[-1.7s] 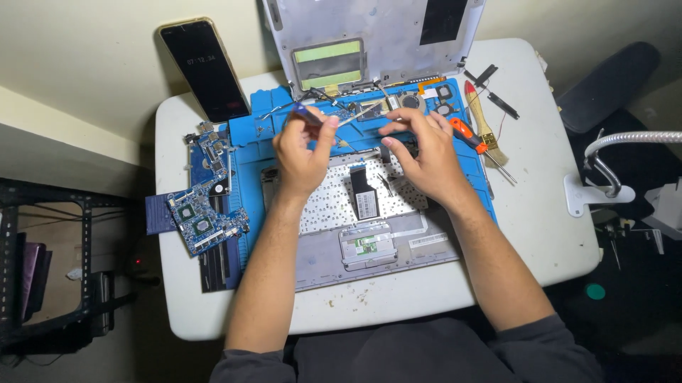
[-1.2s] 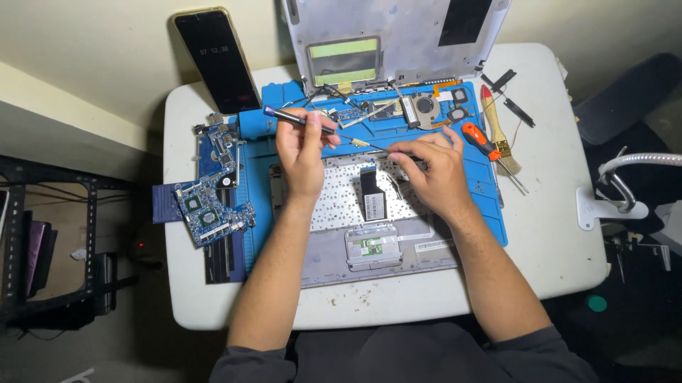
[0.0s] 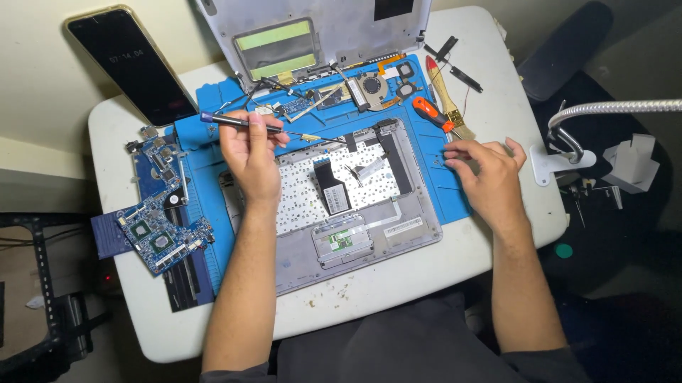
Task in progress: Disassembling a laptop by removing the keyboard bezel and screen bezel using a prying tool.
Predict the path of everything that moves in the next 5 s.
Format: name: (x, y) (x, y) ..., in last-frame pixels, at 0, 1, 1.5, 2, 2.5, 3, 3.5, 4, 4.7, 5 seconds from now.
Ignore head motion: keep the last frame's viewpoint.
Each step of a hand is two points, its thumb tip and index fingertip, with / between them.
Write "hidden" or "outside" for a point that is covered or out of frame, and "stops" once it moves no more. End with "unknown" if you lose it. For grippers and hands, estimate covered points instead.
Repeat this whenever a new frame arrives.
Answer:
black precision screwdriver with blue cap: (271, 130) (359, 92) (361, 92) (366, 92) (376, 92) (386, 93) (380, 90) (379, 93) (385, 97) (389, 96)
left hand: (253, 114)/(256, 118) (370, 80)/(364, 87) (367, 85)/(367, 85) (370, 88)/(374, 93) (380, 92)/(391, 86) (373, 99)/(387, 106) (385, 91)/(371, 102) (379, 99)/(387, 94) (383, 105)/(382, 95) (387, 102)/(396, 83)
right hand: (448, 161)/(446, 150) (379, 129)/(368, 121) (383, 131)/(365, 120) (383, 131)/(367, 122) (385, 125)/(382, 104) (370, 82)/(388, 77) (384, 79)/(375, 52) (388, 84)/(401, 56) (379, 95)/(414, 42) (400, 84)/(417, 65)

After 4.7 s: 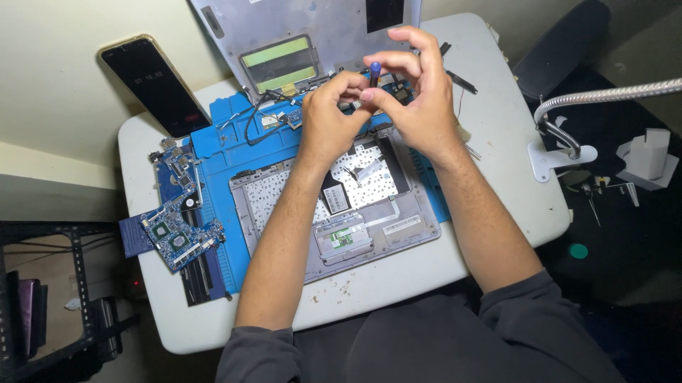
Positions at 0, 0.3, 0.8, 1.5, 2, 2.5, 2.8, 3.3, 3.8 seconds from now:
black precision screwdriver with blue cap: (372, 93) (375, 92) (366, 97) (299, 134) (237, 158) (226, 160) (209, 150) (222, 161) (256, 154)
left hand: (373, 102)/(371, 92) (376, 97)/(384, 81) (373, 101)/(365, 113) (293, 121)/(298, 125) (206, 155)/(227, 156) (181, 166)/(210, 161) (185, 163)/(197, 151) (224, 176)/(220, 153) (250, 163)/(257, 151)
right hand: (365, 91)/(391, 40) (383, 79)/(395, 60) (377, 85)/(388, 61) (385, 141)/(385, 138) (444, 148)/(443, 142) (444, 153)/(441, 151) (437, 152)/(433, 153) (371, 169)/(369, 158) (374, 177)/(374, 175)

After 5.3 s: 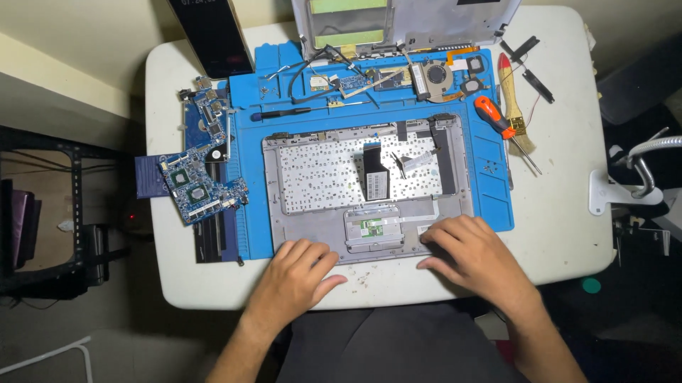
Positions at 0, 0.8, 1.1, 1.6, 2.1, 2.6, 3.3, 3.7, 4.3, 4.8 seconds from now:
silver laptop keyboard bezel with keyboard and touchpad: (367, 191) (372, 189) (380, 183) (382, 175) (384, 168) (381, 160) (375, 183) (374, 175) (374, 182) (368, 190)
left hand: (344, 280)/(333, 261) (352, 270)/(324, 252) (320, 228)/(328, 230) (316, 214)/(323, 216) (305, 198)/(319, 206) (306, 190)/(316, 191) (321, 226)/(327, 228) (320, 222)/(325, 218) (323, 233)/(328, 231) (327, 243)/(330, 242)
right hand: (419, 267)/(425, 241) (428, 248)/(436, 241) (435, 256)/(458, 265) (381, 257)/(392, 209) (381, 256)/(385, 211) (376, 252)/(380, 220) (378, 257)/(381, 206) (367, 254)/(385, 221) (364, 253)/(377, 220) (374, 261)/(387, 228)

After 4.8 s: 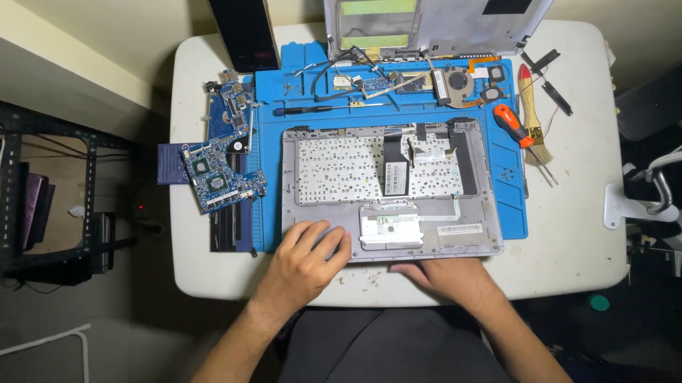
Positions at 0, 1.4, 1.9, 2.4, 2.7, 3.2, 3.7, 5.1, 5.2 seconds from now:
left hand: (343, 242)/(347, 242) (307, 216)/(283, 195) (303, 130)/(305, 124) (300, 126)/(306, 130) (296, 122)/(305, 126) (318, 132)/(323, 118) (354, 188)/(344, 160) (305, 217)/(283, 195) (308, 221)/(287, 200)
right hand: (387, 264)/(401, 232) (455, 228)/(488, 200) (357, 252)/(357, 216) (350, 257)/(343, 208) (349, 256)/(343, 208) (364, 247)/(366, 205) (459, 124)/(457, 119) (470, 193)/(489, 165) (465, 202)/(490, 170)

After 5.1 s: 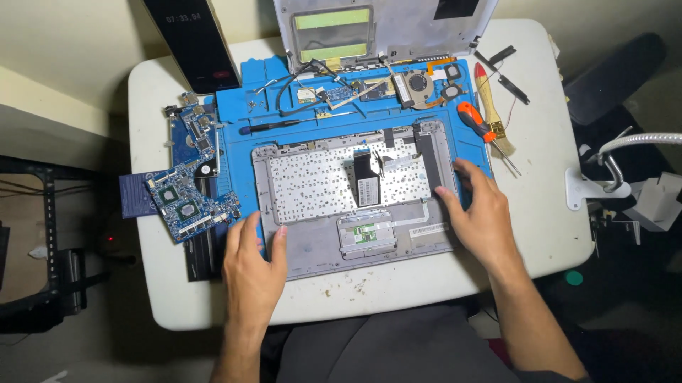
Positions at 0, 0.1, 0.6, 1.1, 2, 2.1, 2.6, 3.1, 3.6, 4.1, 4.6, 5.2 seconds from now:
silver laptop keyboard bezel with keyboard and touchpad: (357, 198) (357, 198) (360, 198) (358, 200) (354, 204) (355, 209) (352, 266) (346, 255) (370, 160) outside outside outside
left hand: (282, 232)/(257, 212) (285, 236)/(262, 216) (274, 242)/(259, 228) (262, 233)/(255, 214) (260, 242)/(254, 224) (260, 245)/(253, 227) (253, 299)/(239, 282) (227, 281)/(235, 266) (255, 168)/(252, 161) outside outside outside
right hand: (442, 190)/(457, 161) (438, 199)/(458, 166) (454, 196)/(470, 182) (456, 191)/(474, 180) (456, 190)/(466, 199) (457, 193)/(467, 201) (466, 250)/(477, 241) (482, 237)/(465, 212) (478, 154)/(489, 127) outside outside outside

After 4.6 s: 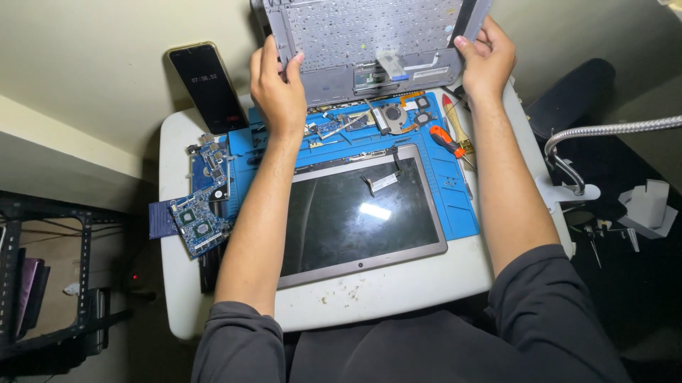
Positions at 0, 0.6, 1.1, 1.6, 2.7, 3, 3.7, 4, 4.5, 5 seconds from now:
silver laptop keyboard bezel with keyboard and touchpad: (375, 37) (374, 37) (371, 41) (369, 41) (357, 63) stops
laptop screen with gray bezel: (350, 218) (350, 218) (350, 218) (350, 218) (326, 180) (306, 179) (328, 173) (338, 180) (338, 181) (341, 192)
left hand: (297, 56)/(273, 36) (302, 52)/(276, 32) (298, 57)/(271, 39) (297, 59)/(269, 40) (299, 217)/(289, 198) (288, 223)/(279, 209) (266, 233)/(264, 230) (260, 231)/(249, 219) (255, 230)/(246, 227) (256, 232)/(246, 232)
right hand: (459, 41)/(465, 14) (458, 41)/(470, 10) (458, 41)/(468, 8) (449, 48)/(460, 16) (404, 178)/(419, 153) (413, 176)/(421, 157) (423, 167)/(433, 143) (407, 169)/(424, 144) (419, 166)/(425, 137) (399, 150)/(405, 152)

